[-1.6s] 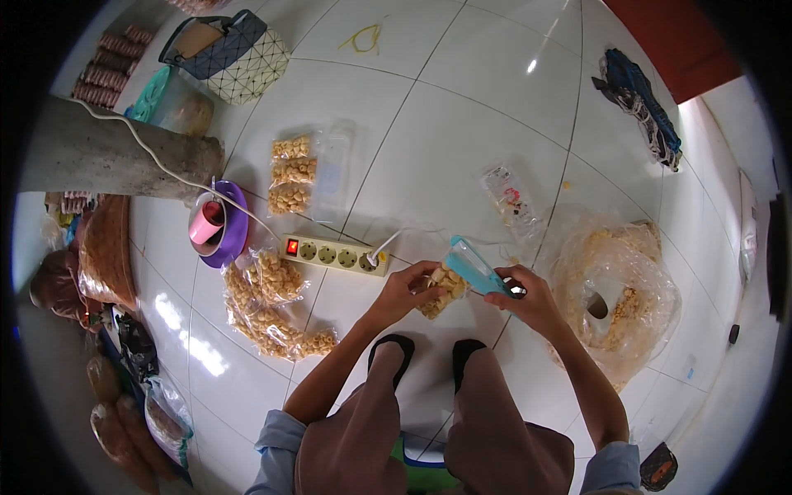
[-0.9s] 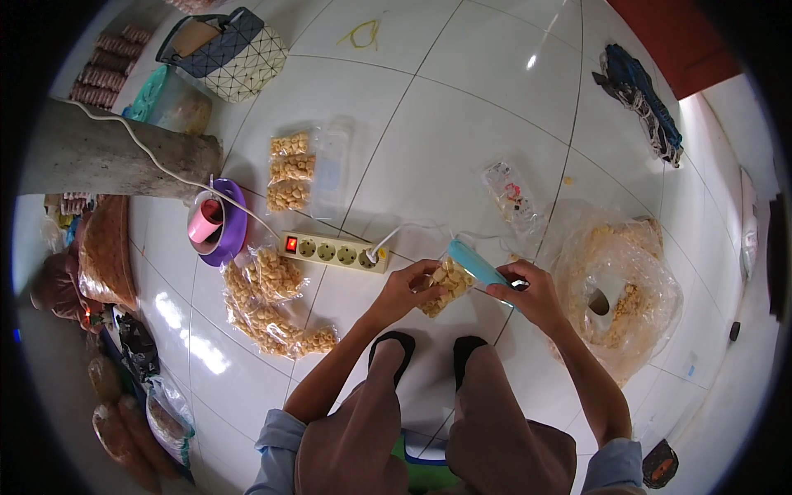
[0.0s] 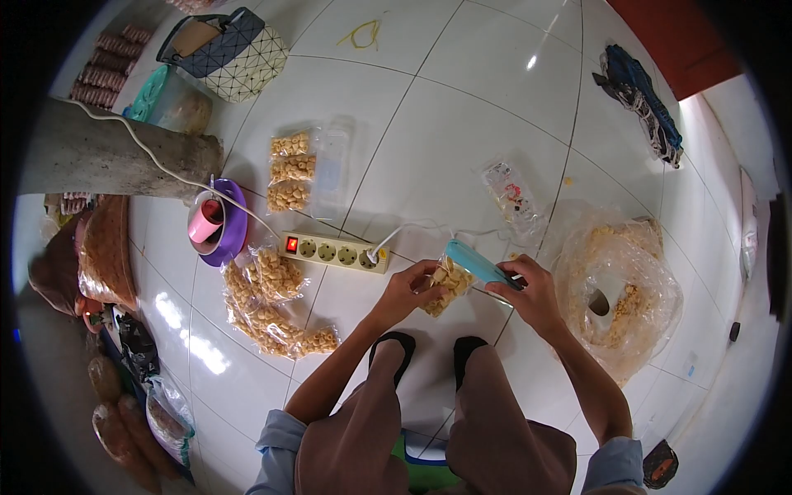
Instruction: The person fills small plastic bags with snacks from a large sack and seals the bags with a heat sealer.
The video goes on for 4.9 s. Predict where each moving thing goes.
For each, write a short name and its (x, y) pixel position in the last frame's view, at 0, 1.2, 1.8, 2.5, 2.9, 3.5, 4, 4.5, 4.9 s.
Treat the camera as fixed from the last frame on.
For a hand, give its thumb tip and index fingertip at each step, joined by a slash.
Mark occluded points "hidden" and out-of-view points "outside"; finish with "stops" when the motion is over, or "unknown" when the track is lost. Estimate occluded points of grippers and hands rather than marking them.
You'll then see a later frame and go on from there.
light blue heat sealer: (479, 266) (514, 250) (502, 272) (488, 267) (488, 267) (501, 241) (496, 262) stops
small clear snack bag: (445, 286) (439, 276) (431, 246) (447, 248) (438, 246) (424, 242) (340, 279) (216, 312) (213, 308)
left hand: (443, 290)/(443, 268) (436, 283)/(438, 256) (430, 270)/(427, 218) (431, 274)/(442, 228) unknown
right hand: (489, 288)/(498, 272) (512, 268)/(521, 252) (505, 291)/(510, 273) (488, 275)/(486, 272) (488, 274)/(488, 272) (491, 261)/(513, 250) (381, 293)/(381, 267) (244, 312)/(248, 295) (259, 297)/(256, 291)

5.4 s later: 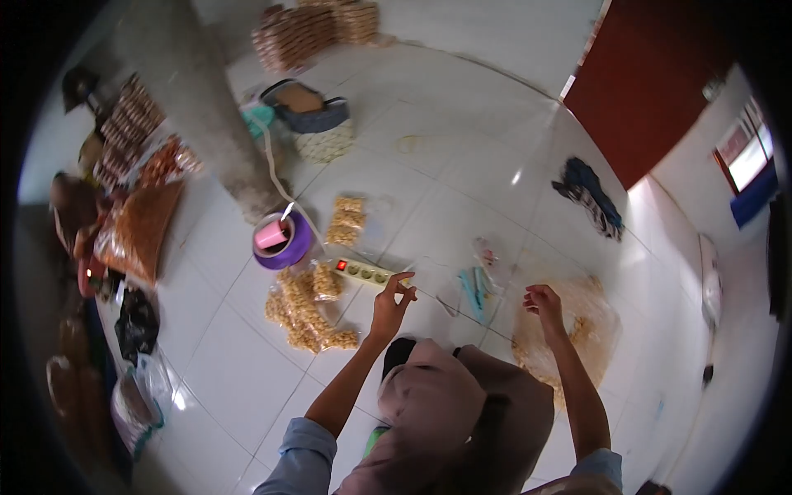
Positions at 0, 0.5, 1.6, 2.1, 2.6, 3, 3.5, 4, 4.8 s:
small clear snack bag: hidden hidden (485, 266) (487, 265) (517, 273) (600, 244) (600, 283) (586, 285) (580, 288)
printed pack of empty plastic bags: (489, 259) (489, 259) (474, 246) (473, 247) (477, 255) (472, 245) stops
left hand: (413, 290)/(411, 275) (486, 286)/(490, 274) (474, 274)/(485, 261) (476, 274)/(487, 261) (481, 282)/(482, 268) (571, 226)/(553, 236) (588, 265)/(582, 263) (585, 286)/(577, 285) (573, 293)/(557, 286)
right hand: (532, 294)/(526, 291) (497, 306)/(497, 301) (489, 272)/(489, 268) (491, 267)/(491, 263) (530, 276)/(533, 277) (615, 250)/(611, 252) (613, 293)/(619, 278) (593, 286)/(595, 283) (591, 294)/(593, 288)

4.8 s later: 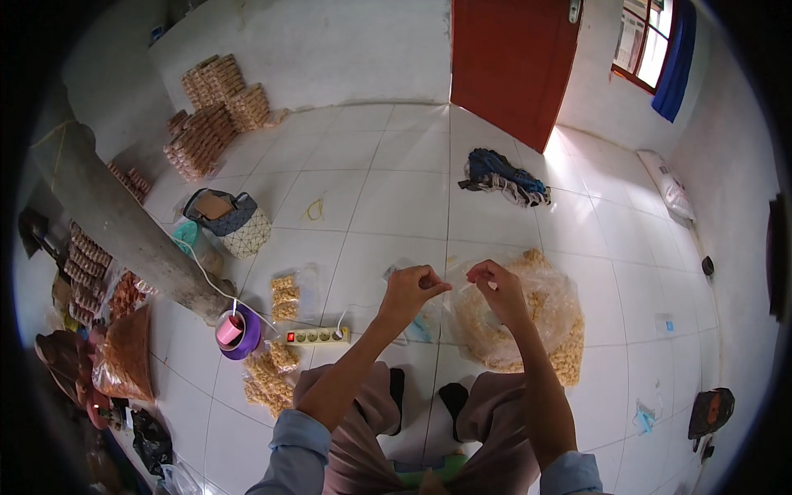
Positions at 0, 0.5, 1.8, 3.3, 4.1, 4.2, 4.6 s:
small clear snack bag: (459, 278) (454, 292) (452, 283) (469, 303) (456, 309) (456, 308) (470, 292)
translucent scoop cup: (501, 318) (501, 318) (501, 318) (509, 311) (486, 312) (486, 309) (511, 297)
left hand: (450, 286)/(434, 286) (450, 294)/(443, 290) (428, 296)/(412, 280) (479, 308)/(476, 296) (466, 314)/(463, 304) (466, 312)/(464, 302) (479, 296)/(475, 282)
right hand: (475, 278)/(474, 272) (469, 289)/(467, 279) (497, 279)/(489, 271) (521, 313)/(517, 301) (485, 326)/(489, 305) (484, 321)/(488, 300) (515, 314)/(525, 291)

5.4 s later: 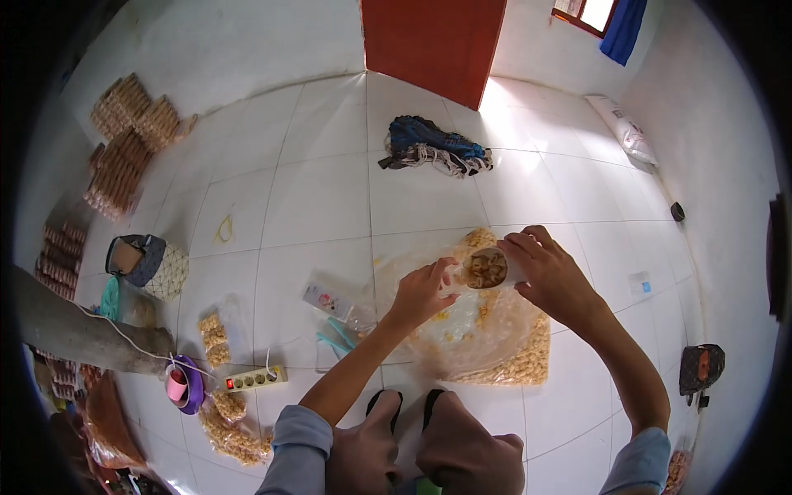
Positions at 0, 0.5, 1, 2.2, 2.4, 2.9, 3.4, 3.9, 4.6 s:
small clear snack bag: (447, 281) (442, 278) (410, 290) (439, 282) (438, 282) (426, 284) (451, 267) (442, 316) (442, 324)
translucent scoop cup: (489, 267) (485, 262) (468, 312) (472, 264) (469, 264) (455, 312) (450, 321) stops
left hand: (456, 296)/(454, 265) (450, 293)/(444, 260) (426, 297)/(411, 269) (450, 292)/(443, 256) (448, 293)/(441, 258) (441, 292)/(425, 260) (475, 280)/(444, 228) (458, 331)/(445, 276) (452, 343)/(446, 308)
right hand: (521, 283)/(507, 245) (518, 265)/(502, 240) (481, 322)/(479, 303) (498, 281)/(486, 249) (495, 281)/(481, 250) (467, 330)/(471, 305) (465, 263)/(467, 255) (475, 290)/(483, 280) (468, 317)/(471, 308)

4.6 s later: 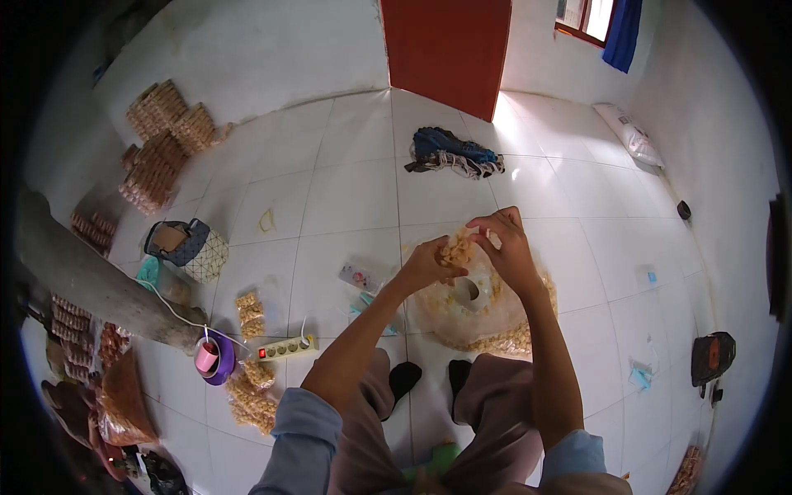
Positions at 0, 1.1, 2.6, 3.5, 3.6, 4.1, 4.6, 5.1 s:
small clear snack bag: (457, 252) (414, 263) (448, 248) (452, 244) (464, 233) (481, 219) (474, 236) (472, 242)
translucent scoop cup: (467, 291) (464, 290) (484, 222) (466, 293) stops
left hand: (465, 274)/(461, 251) (427, 269)/(423, 261) (456, 256)/(448, 238) (462, 251)/(462, 244) (471, 244)/(471, 235) (491, 240)/(489, 218) (483, 252)/(480, 233) (461, 216)/(464, 206)
right hand: (474, 238)/(475, 230) (466, 309)/(478, 283) (502, 231)/(491, 200) (481, 243)/(490, 221) (481, 220)/(483, 194) (493, 198)/(494, 194) (489, 215)/(487, 211) (486, 215)/(485, 214)

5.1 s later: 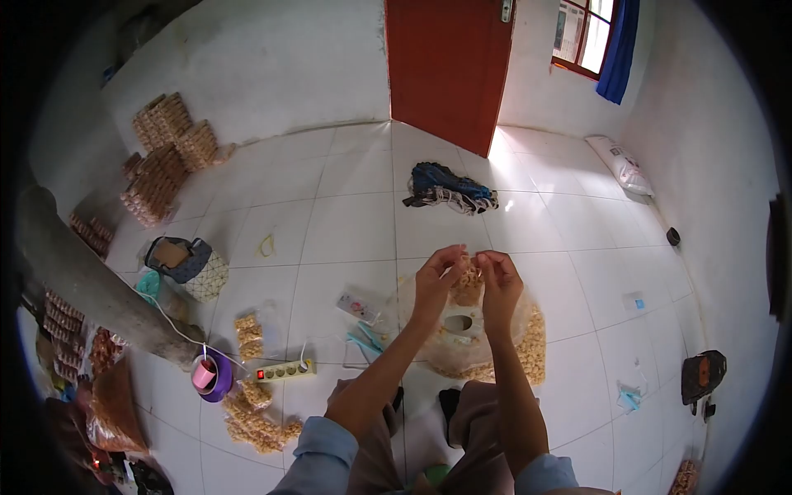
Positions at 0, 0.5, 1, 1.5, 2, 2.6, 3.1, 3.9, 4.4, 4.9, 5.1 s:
light blue heat sealer: (368, 342) (368, 342) (368, 342) (368, 342) (368, 342) (368, 342) (368, 342) (376, 336) (359, 338) (352, 338) (352, 339)
small clear snack bag: (467, 281) (457, 282) (479, 315) (483, 314) (463, 286) (286, 322) (253, 305) (331, 346) (336, 352) (341, 356) (341, 356)
left hand: (458, 258)/(460, 249) (449, 259)/(450, 251) (482, 287)/(477, 288) (482, 282)/(479, 283) (447, 258)/(450, 263) (292, 320)/(272, 297) (252, 300)/(242, 287) (331, 343)/(326, 337) (337, 349)/(333, 342) (343, 356)/(340, 347) (343, 355)/(340, 347)
right hand: (480, 258)/(479, 257) (472, 258)/(470, 258) (497, 279)/(496, 288) (500, 283)/(499, 291) (478, 257)/(476, 259) (288, 284)/(289, 287) (303, 271)/(306, 264) (377, 344)/(383, 333) (364, 346)/(368, 335) (356, 346)/(360, 337) (356, 346)/(360, 338)

